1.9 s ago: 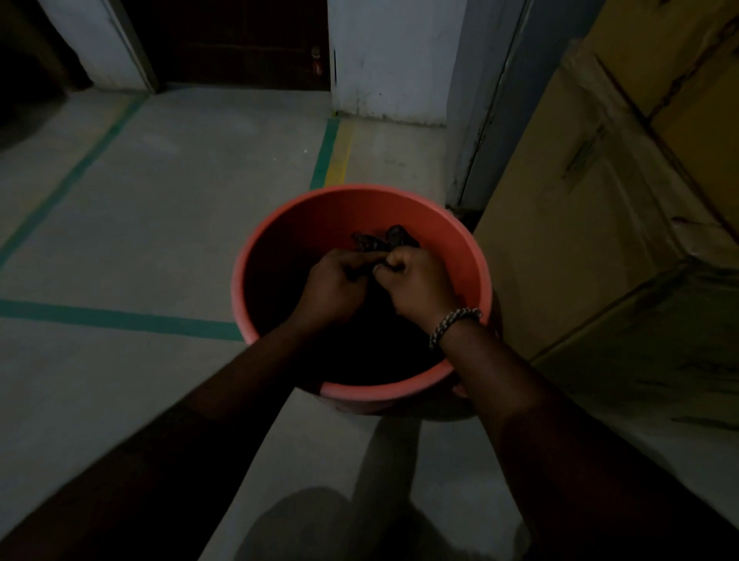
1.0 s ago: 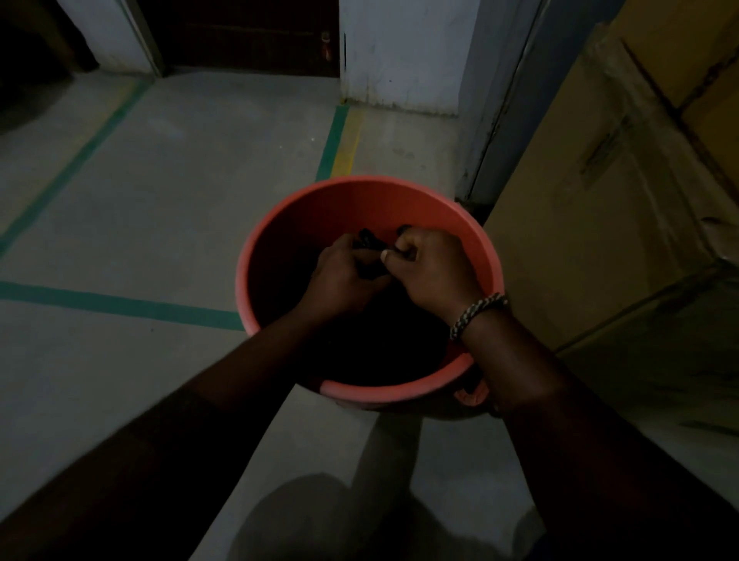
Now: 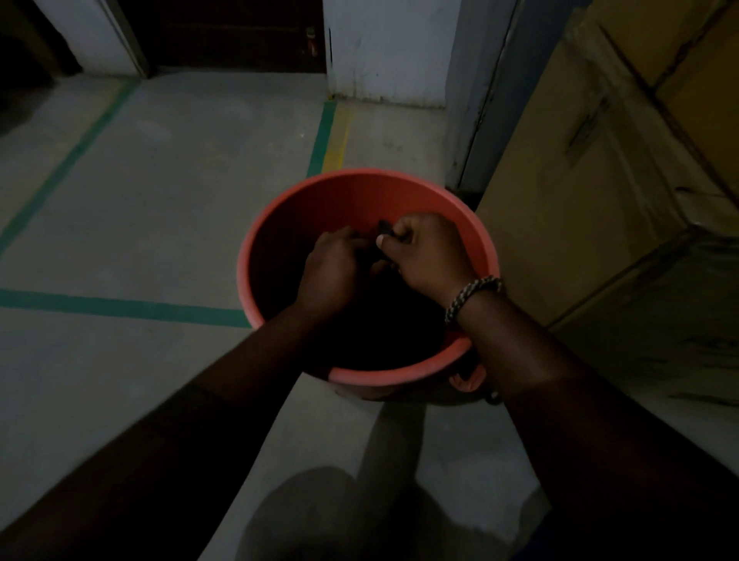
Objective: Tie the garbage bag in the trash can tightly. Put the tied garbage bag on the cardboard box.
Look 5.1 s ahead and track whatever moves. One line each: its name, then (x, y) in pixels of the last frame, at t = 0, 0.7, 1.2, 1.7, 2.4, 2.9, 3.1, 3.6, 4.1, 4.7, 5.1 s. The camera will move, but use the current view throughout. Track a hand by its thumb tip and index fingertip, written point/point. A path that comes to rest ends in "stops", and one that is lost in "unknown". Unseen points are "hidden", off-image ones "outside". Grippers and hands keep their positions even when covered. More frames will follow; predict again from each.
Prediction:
filled black garbage bag: (375, 307) (374, 299) (371, 300) (367, 299) (377, 135) hidden hidden hidden hidden hidden hidden
left hand: (383, 265)/(370, 269) (366, 264)/(364, 245) (327, 267)/(319, 251) (328, 283)/(319, 258) (296, 71)/(311, 61) unknown
right hand: (381, 239)/(393, 256) (399, 289)/(396, 254) (392, 309)/(400, 275) (383, 322)/(410, 259) (401, 104)/(448, 51) unknown

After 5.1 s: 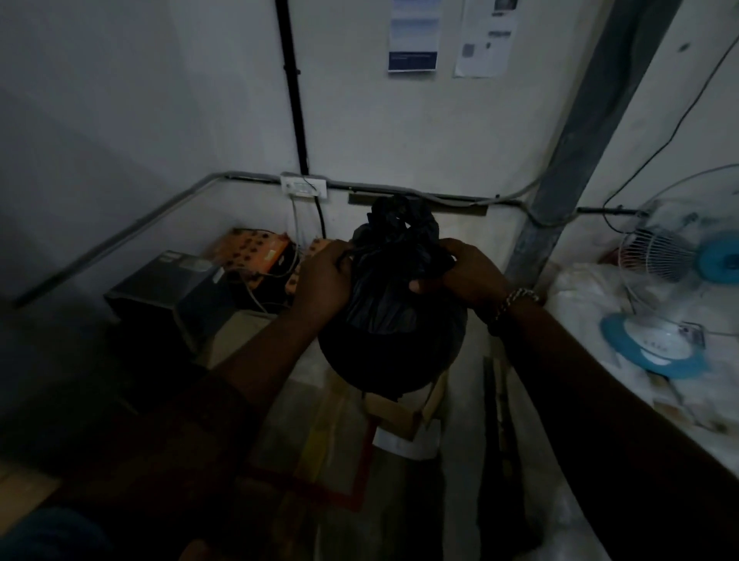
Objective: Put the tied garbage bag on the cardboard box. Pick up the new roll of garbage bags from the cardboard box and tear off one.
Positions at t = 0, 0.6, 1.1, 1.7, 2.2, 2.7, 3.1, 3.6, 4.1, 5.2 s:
filled black garbage bag: (393, 307) (433, 276) (428, 267) (403, 382) (403, 382) (403, 382) hidden hidden hidden hidden
left hand: (343, 258)/(354, 251) (398, 253)/(402, 251) (403, 249)/(405, 246) (414, 260)/(403, 239) (402, 265)/(382, 243) (291, 284)/(264, 262) (108, 449)/(33, 426) unknown
right hand: (410, 288)/(422, 252) (444, 265)/(452, 232) (439, 262)/(449, 232) (432, 269)/(444, 249) (409, 265)/(419, 243) (291, 289)/(281, 245) (127, 477)/(77, 397) unknown

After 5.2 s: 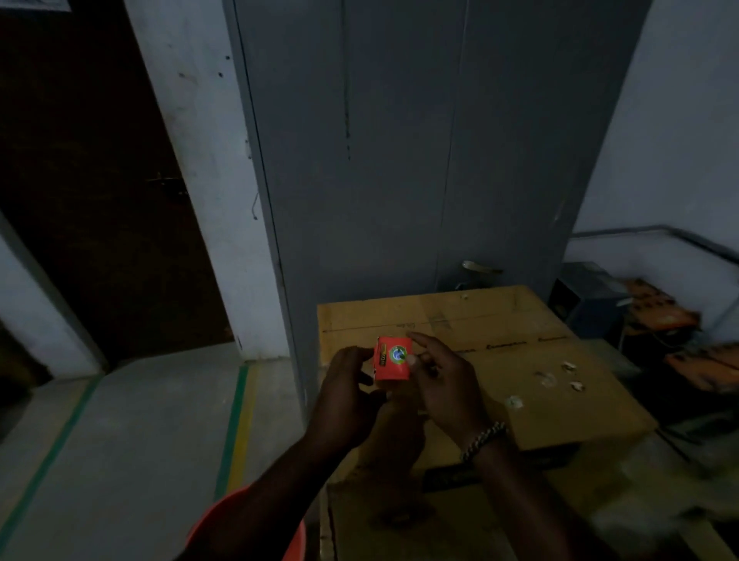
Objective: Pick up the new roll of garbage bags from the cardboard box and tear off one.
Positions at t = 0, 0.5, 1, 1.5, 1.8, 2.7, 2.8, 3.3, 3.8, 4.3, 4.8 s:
small red garbage bag carton: (393, 364) (391, 356) (398, 352) (392, 350) (393, 350) (397, 355) (396, 357) (406, 362) (406, 360) (407, 364) (412, 367)
new black garbage bag: hidden hidden hidden hidden hidden hidden hidden (397, 344) (399, 349) (394, 360) (398, 359)
left hand: (391, 395)/(378, 351) (384, 372)/(381, 330) (404, 372)/(384, 327) (397, 361)/(378, 325) (395, 363)/(381, 324) (387, 364)/(381, 337) (383, 364)/(383, 341) (395, 366)/(397, 324) (404, 391)/(389, 324) (409, 383)/(389, 343) (415, 385)/(397, 336)
right hand: (411, 356)/(411, 332) (408, 349)/(396, 321) (404, 348)/(398, 320) (404, 347)/(398, 317) (403, 341)/(395, 302) (417, 349)/(401, 339) (417, 347)/(407, 352) (421, 351)/(413, 358) (400, 365)/(396, 324) (408, 350)/(399, 339) (401, 362)/(394, 338)

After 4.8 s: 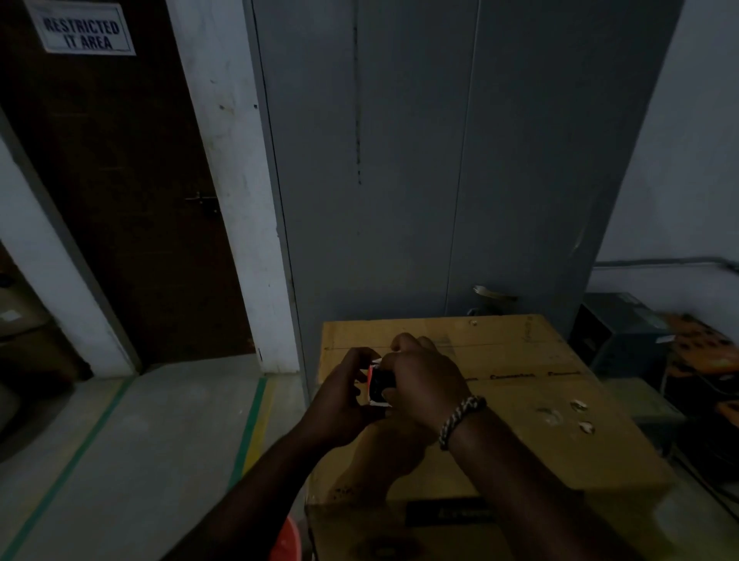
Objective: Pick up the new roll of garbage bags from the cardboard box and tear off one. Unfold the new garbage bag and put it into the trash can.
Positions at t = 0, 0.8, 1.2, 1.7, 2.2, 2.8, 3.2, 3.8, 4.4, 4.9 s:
small red garbage bag carton: (378, 390) (379, 403) (393, 413) (387, 416) stops
new black garbage bag: (382, 382) (398, 348) (400, 360) (390, 355) (391, 348) (397, 353) (396, 363) (394, 394) (375, 413) (404, 412)
left hand: (396, 410)/(382, 358) (392, 410)/(378, 373) (397, 433)/(388, 396) (391, 389)/(369, 342) (378, 360)/(380, 336) (381, 356)/(388, 333) (390, 365)/(389, 353) (409, 370)/(395, 322) (394, 348)/(395, 338) (382, 319)/(374, 285)
right hand: (385, 385)/(381, 360) (422, 340)/(421, 331) (418, 351)/(419, 345) (409, 335)/(411, 329) (403, 348)/(404, 331) (410, 346)/(405, 329) (400, 361)/(393, 337) (401, 336)/(394, 294) (398, 335)/(406, 322) (384, 358)/(392, 320)

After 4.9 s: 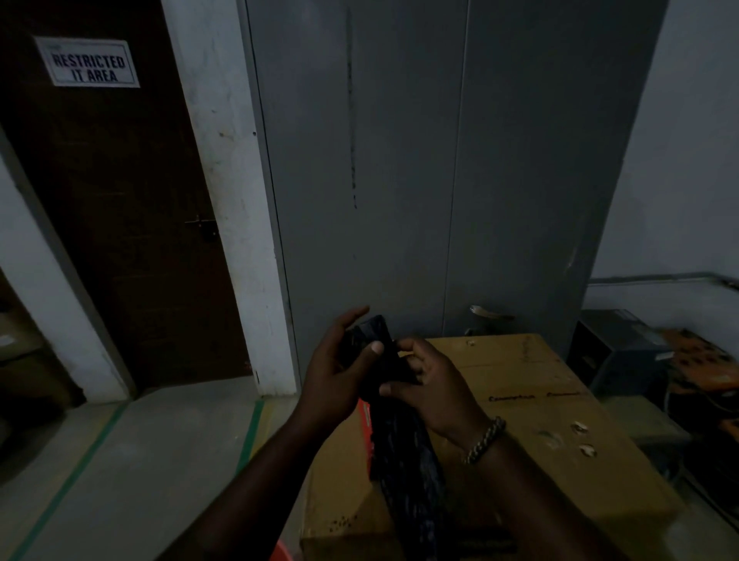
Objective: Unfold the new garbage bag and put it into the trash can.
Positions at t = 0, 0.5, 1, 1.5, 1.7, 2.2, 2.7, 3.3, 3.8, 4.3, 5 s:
new black garbage bag: (401, 440) (358, 420) (375, 432) (331, 389) (366, 286) (303, 366) (308, 381) (328, 359) (332, 333) (342, 317) (348, 316)
left hand: (377, 345)/(368, 311) (382, 354)/(380, 327) (371, 339)/(369, 309) (356, 308)/(354, 302) (366, 300)/(366, 287) (366, 262)/(366, 239) (378, 283)/(368, 247) (350, 247)/(360, 243) (355, 262)/(341, 228) (329, 244)/(321, 237) (290, 259)/(287, 269)
right hand: (379, 384)/(387, 345) (395, 333)/(390, 322) (378, 357)/(393, 301) (370, 341)/(391, 278) (377, 305)/(378, 243) (385, 244)/(388, 259) (389, 251)/(383, 244) (384, 259)/(385, 263) (404, 241)/(405, 241) (398, 250)/(394, 253) (419, 285)/(421, 281)

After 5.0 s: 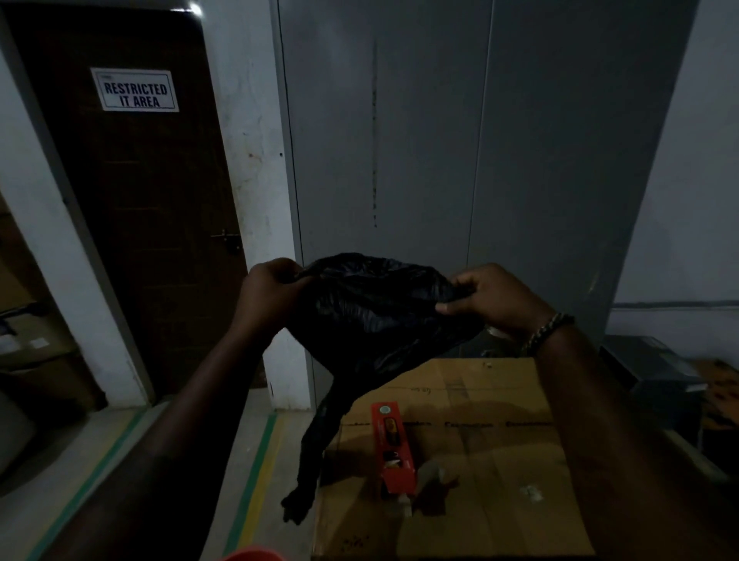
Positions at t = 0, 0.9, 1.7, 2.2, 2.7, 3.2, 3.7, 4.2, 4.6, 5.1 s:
new black garbage bag: (367, 333) (390, 311) (372, 317) (388, 318) (395, 312) (390, 291) (395, 315) (396, 340) (400, 306) (384, 318)
left hand: (314, 276)/(310, 285) (298, 282)/(301, 288) (345, 314)/(345, 291) (282, 283)/(295, 284) (333, 312)/(339, 300) (315, 300)/(320, 276) (303, 287)/(329, 300) (288, 290)/(296, 296) (298, 336)/(309, 327) (271, 339)/(277, 312)
right hand: (437, 305)/(439, 301) (499, 255)/(485, 268) (448, 291)/(444, 273) (507, 272)/(487, 278) (449, 308)/(442, 294) (478, 291)/(473, 269) (477, 281)/(453, 283) (514, 284)/(499, 295) (482, 321)/(480, 312) (488, 330)/(488, 310)

